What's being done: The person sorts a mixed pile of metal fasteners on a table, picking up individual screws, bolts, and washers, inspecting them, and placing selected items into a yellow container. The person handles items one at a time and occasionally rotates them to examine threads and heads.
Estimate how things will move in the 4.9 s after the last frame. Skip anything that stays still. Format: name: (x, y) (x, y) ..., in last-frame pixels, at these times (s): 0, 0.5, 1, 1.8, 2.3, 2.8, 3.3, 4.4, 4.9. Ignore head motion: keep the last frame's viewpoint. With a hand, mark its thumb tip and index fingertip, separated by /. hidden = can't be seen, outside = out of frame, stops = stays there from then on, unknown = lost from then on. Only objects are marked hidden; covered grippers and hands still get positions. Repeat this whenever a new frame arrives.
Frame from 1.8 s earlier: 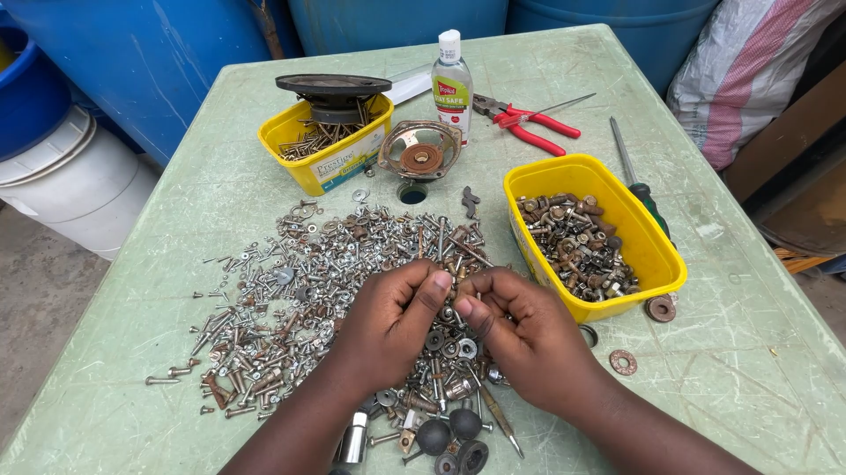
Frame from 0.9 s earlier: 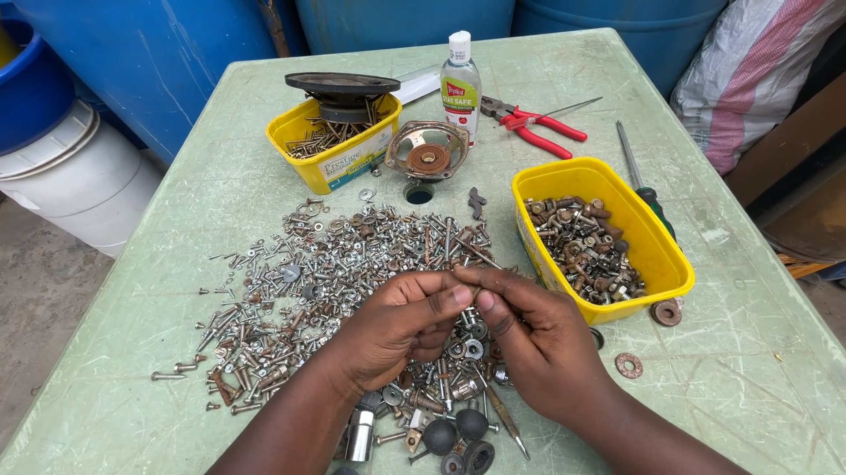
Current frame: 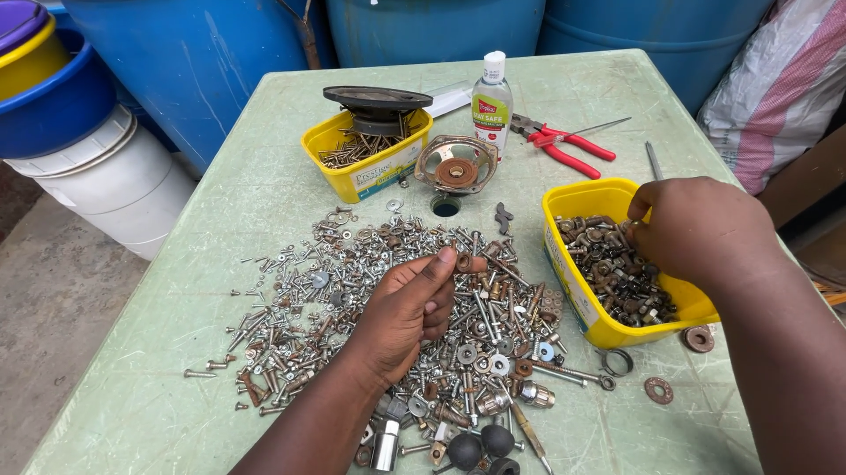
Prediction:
rusty nut: (464, 263) (473, 268) (470, 269) (475, 275) (476, 284) (478, 284) (474, 305) (478, 281) (475, 285)
short rusty bolt: hidden (492, 267) (488, 269) (490, 279) (491, 293) (493, 291) (484, 307) hidden hidden
left hand: (448, 252)/(486, 264) (460, 258)/(472, 290) (454, 258)/(470, 280) (466, 273)/(490, 263) (467, 283)/(481, 273) (470, 285)/(483, 274) (473, 310)/(449, 331) (469, 282)/(485, 274) (459, 281)/(492, 298)
right hand: (630, 233)/(637, 220) (501, 277)/(503, 262) (499, 284)/(497, 265) (505, 284)/(509, 289) (506, 275)/(497, 321) (508, 268)/(488, 322) (497, 289)/(488, 337) (637, 226)/(630, 220) (559, 287)/(550, 274)

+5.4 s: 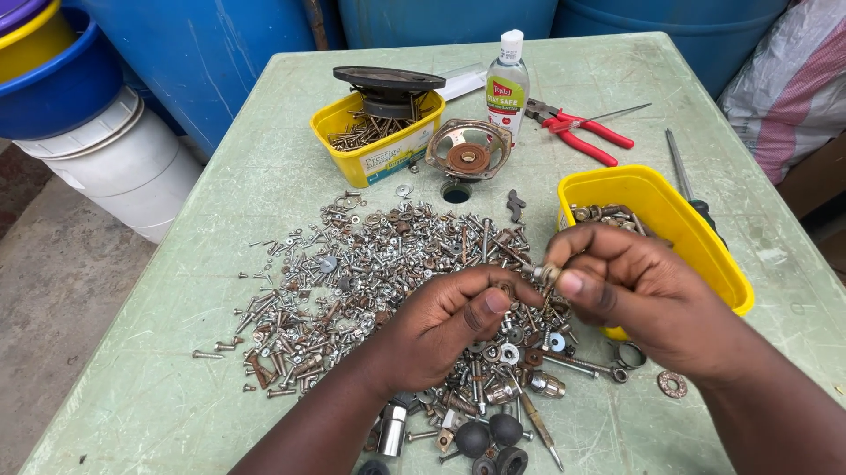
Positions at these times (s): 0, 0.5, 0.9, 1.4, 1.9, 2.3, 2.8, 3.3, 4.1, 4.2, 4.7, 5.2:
rusty nut: (505, 292) (477, 255) (516, 283) (488, 253) (499, 269) (504, 276) (503, 264) (505, 268) (499, 270) stops
silver bolt with washers: (545, 273) (545, 268) (539, 263) (531, 256) (513, 267) (513, 274) (517, 264) (516, 269) stops
left hand: (500, 297)/(539, 303) (470, 253)/(518, 263) (512, 287)/(551, 261) (483, 257)/(524, 242) (488, 269)/(527, 283) (498, 274)/(531, 255) (494, 271)/(503, 246) (505, 289)/(494, 223) (489, 264)/(499, 293) (489, 267)/(502, 282) (482, 268)/(498, 252) (495, 292)/(500, 247)
right hand: (564, 281)/(547, 271) (544, 272)/(546, 267) (504, 311)/(542, 330) (539, 277)/(532, 243) (519, 286)/(512, 258) (521, 281)/(535, 304) (522, 277)/(516, 267) (533, 267)/(527, 286) (527, 271)/(523, 280) stops

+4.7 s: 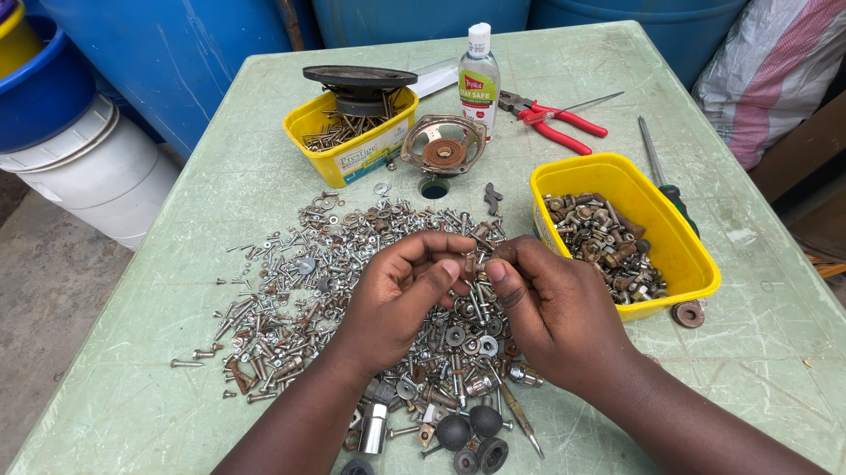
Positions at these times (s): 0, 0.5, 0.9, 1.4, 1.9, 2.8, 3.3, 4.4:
left hand: (454, 265)/(471, 248) (470, 288)/(472, 242) (468, 276)/(477, 268) (465, 268)/(477, 283) (460, 264)/(476, 285) (459, 268)/(477, 260) (463, 279)/(471, 261) (462, 278)/(475, 282)
right hand: (494, 268)/(493, 277) (494, 270)/(492, 277) (492, 273)/(493, 277) (490, 272)/(493, 278) (489, 275)/(493, 279) (487, 276)/(488, 274) (485, 278)/(479, 267) (482, 282)/(487, 275)

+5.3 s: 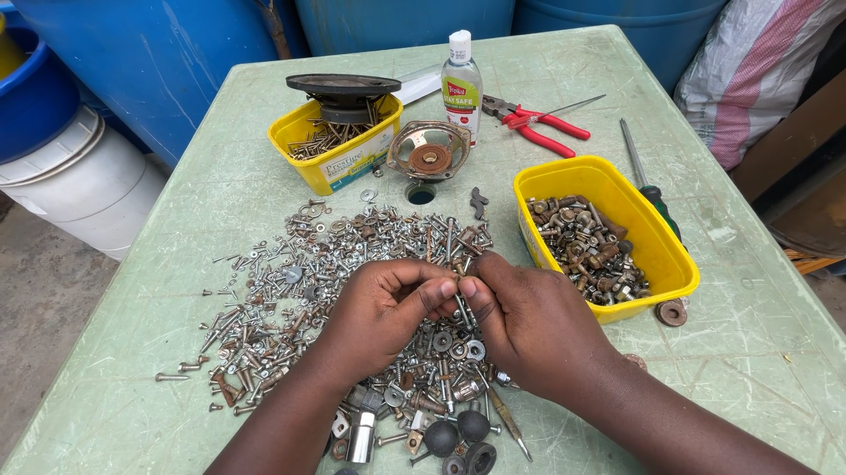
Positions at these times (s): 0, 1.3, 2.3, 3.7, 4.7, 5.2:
left hand: (450, 284)/(464, 286) (442, 273)/(446, 320) (450, 278)/(432, 326) (468, 306)/(436, 322) (447, 279)/(442, 307) (456, 289)/(460, 274)
right hand: (466, 286)/(486, 299) (464, 289)/(452, 284) (470, 267)/(483, 318) (467, 282)/(485, 323) (466, 292)/(455, 267) (481, 270)/(484, 289)

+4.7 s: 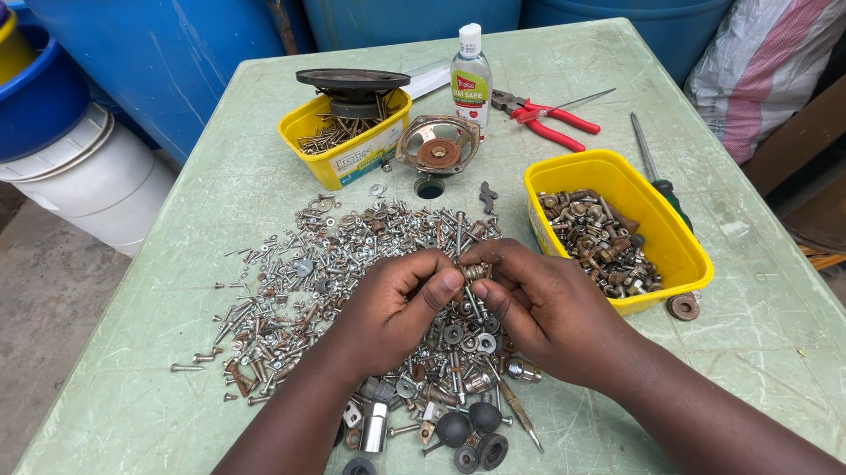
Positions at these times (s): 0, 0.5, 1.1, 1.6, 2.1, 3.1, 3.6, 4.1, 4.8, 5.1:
left hand: (457, 276)/(451, 304) (465, 286)/(469, 270) (459, 272)/(450, 287) (469, 284)/(470, 256) (469, 275)/(471, 253) (463, 273)/(468, 244) (465, 276)/(466, 239) (461, 275)/(462, 241) (461, 273)/(464, 240) (467, 284)/(468, 250)
right hand: (475, 289)/(464, 264) (490, 267)/(493, 286) (477, 283)/(473, 256) (483, 262)/(485, 284) (484, 260)/(487, 284) (486, 270)/(476, 251) (486, 274)/(488, 254) (487, 271)/(484, 240) (474, 274)/(461, 246) (507, 251)/(475, 276)

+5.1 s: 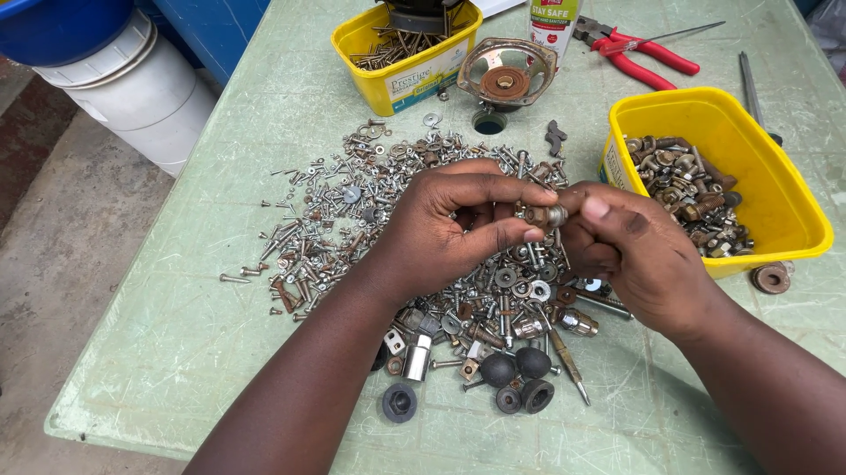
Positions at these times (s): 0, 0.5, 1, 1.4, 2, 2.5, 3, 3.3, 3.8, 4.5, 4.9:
rusty nut: (539, 215) (528, 203) (513, 186) (512, 180) hidden hidden hidden hidden hidden hidden hidden
silver bolt with washers: (556, 215) (543, 211) hidden hidden hidden hidden (516, 237) (526, 219) (534, 214) (542, 205) (542, 213)
small brown nut: (467, 311) (467, 311) (467, 311) (467, 311) (467, 311) (462, 311) (478, 261) (490, 223) (512, 205) (526, 196) (529, 205)
left hand: (539, 234)/(548, 194) (534, 224)/(540, 190) (512, 188)/(510, 193) (512, 196)/(526, 172) (468, 188)/(476, 184) (454, 315)/(471, 298) (461, 332)/(475, 318) (488, 232)/(490, 215) (505, 205)/(511, 190) (514, 197)/(527, 190) (525, 216)/(532, 200)
right hand: (593, 200)/(545, 227) (577, 199)/(525, 199) (537, 231)/(573, 220) (500, 317)/(472, 286) (542, 251)/(523, 231) (533, 267)/(522, 243) (527, 249)/(512, 236) (532, 233)/(523, 214) (542, 228)/(532, 205) (550, 221)/(547, 196) (553, 223)/(550, 208)

